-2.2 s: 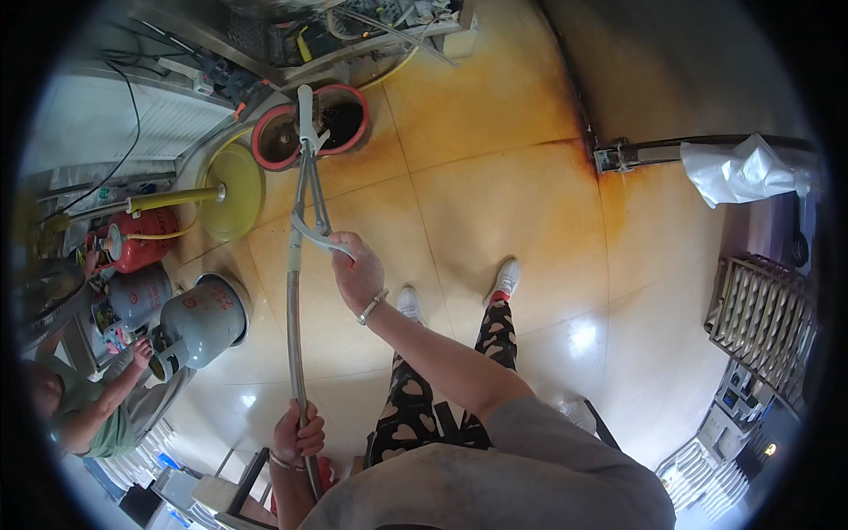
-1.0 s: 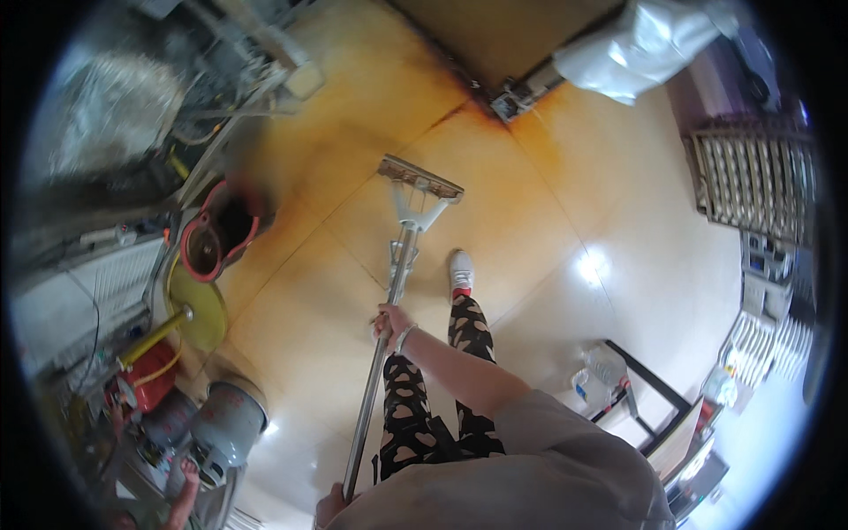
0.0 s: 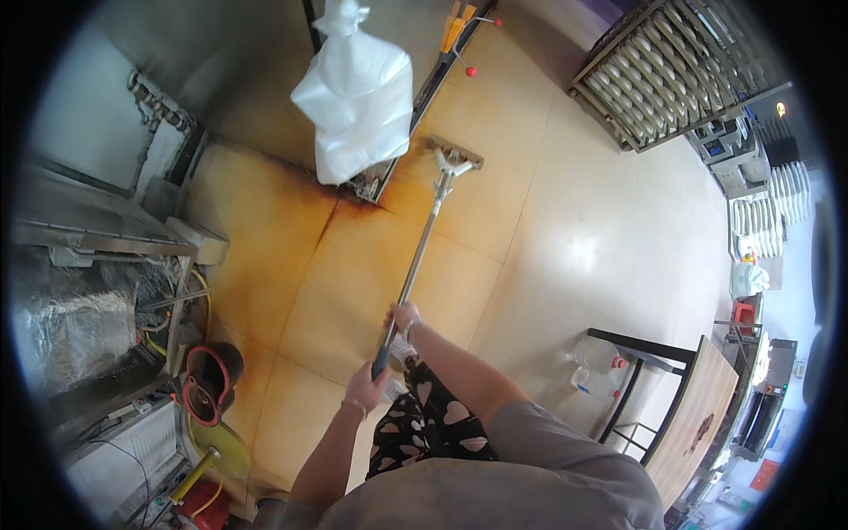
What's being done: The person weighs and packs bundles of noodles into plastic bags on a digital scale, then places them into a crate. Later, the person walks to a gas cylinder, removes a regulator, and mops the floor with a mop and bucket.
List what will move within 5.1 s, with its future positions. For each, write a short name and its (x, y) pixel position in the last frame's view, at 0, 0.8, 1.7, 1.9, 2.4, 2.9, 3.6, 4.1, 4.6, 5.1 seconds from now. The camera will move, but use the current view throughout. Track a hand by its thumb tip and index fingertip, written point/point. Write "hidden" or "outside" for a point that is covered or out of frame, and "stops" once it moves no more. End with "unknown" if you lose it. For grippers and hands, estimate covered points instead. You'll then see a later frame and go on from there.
sponge mop with long metal handle: (421, 249) (508, 82) (501, 156) (516, 133) (383, 326) (381, 359) (269, 426) (210, 500) (213, 445) (154, 421)
left hand: (385, 374)/(376, 374) (500, 123)/(492, 131) (479, 230)/(464, 238) (498, 197)/(483, 200) (298, 466)/(293, 452) (348, 465)/(327, 435) (286, 529)/(249, 504) outside outside outside
right hand: (387, 306)/(388, 311) (485, 114)/(488, 115) (467, 209)/(470, 208) (478, 188)/(486, 188) (319, 373)/(325, 389) (356, 318)/(360, 323) (279, 371)/(291, 365) (225, 462)/(236, 452) (206, 446)/(214, 446) (138, 410)/(144, 409)

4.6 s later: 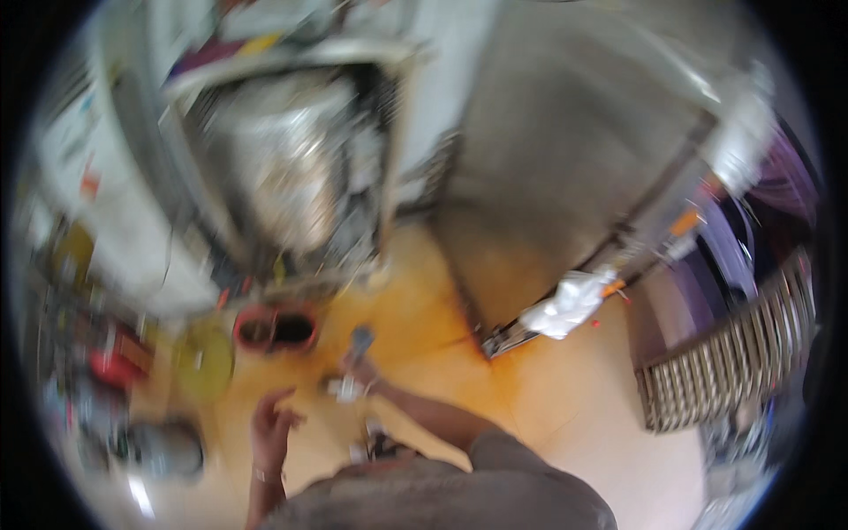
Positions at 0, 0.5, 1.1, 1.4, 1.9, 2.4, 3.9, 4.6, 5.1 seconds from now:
sponge mop with long metal handle: (355, 364) (310, 303) (284, 286) (272, 281) stops
left hand: (290, 414)/(289, 396) (267, 464)/(267, 457) outside (267, 517)/(270, 517) (264, 503)/(267, 506) (286, 503)/(289, 510) outside outside outside
right hand: (339, 359)/(344, 366) (296, 281)/(302, 288) (278, 266)/(283, 264) (331, 352)/(331, 355) (409, 388)/(410, 389) (371, 274)/(375, 281) (403, 342)/(406, 343) (274, 446)/(276, 447) (161, 478)/(164, 478)

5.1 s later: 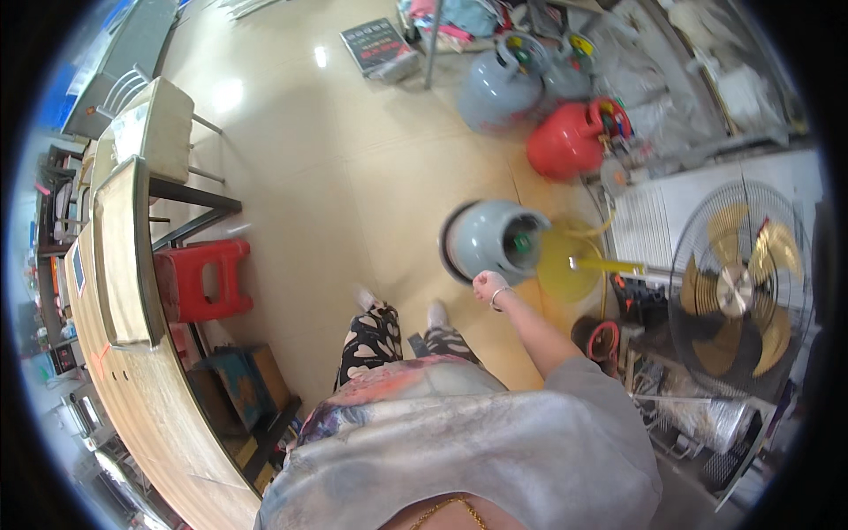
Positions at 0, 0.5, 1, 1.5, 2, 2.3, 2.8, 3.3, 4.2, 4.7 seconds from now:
left hand: (308, 428)/(309, 426) (216, 177)/(222, 177) (187, 116)/(190, 120) (183, 14)/(186, 15) (164, 78)/(166, 80) (154, 46)/(155, 50) (150, 50)/(150, 52) (145, 15)/(147, 15) outside outside
right hand: (477, 283)/(477, 288) (421, 248)/(425, 253) (337, 25)/(338, 27) (291, 24)/(295, 24) outside (212, 2)/(214, 3) outside outside outside outside

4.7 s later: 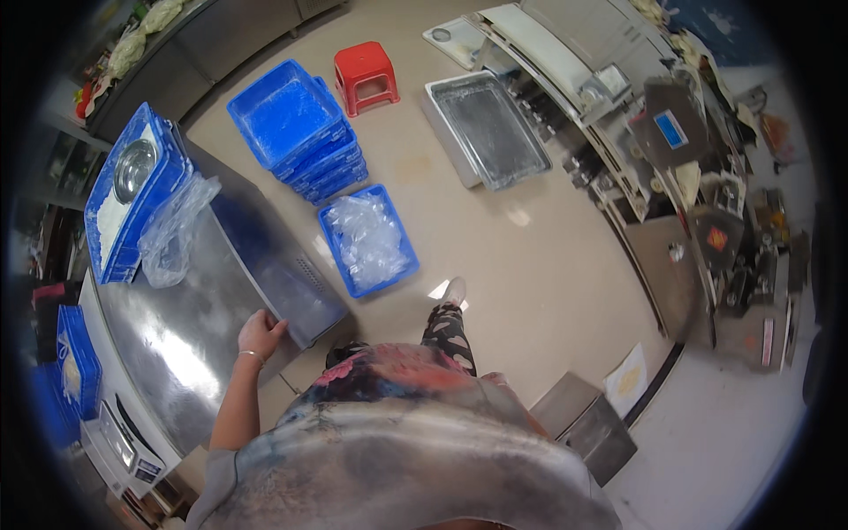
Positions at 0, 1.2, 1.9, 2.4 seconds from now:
left hand: (284, 326)/(270, 329) (315, 147)/(305, 152) (353, 51)/(351, 55) (421, 10)/(419, 12)
right hand: (485, 370)/(483, 372) (501, 185)/(502, 189) (469, 136)/(472, 141) (417, 114)/(416, 116)

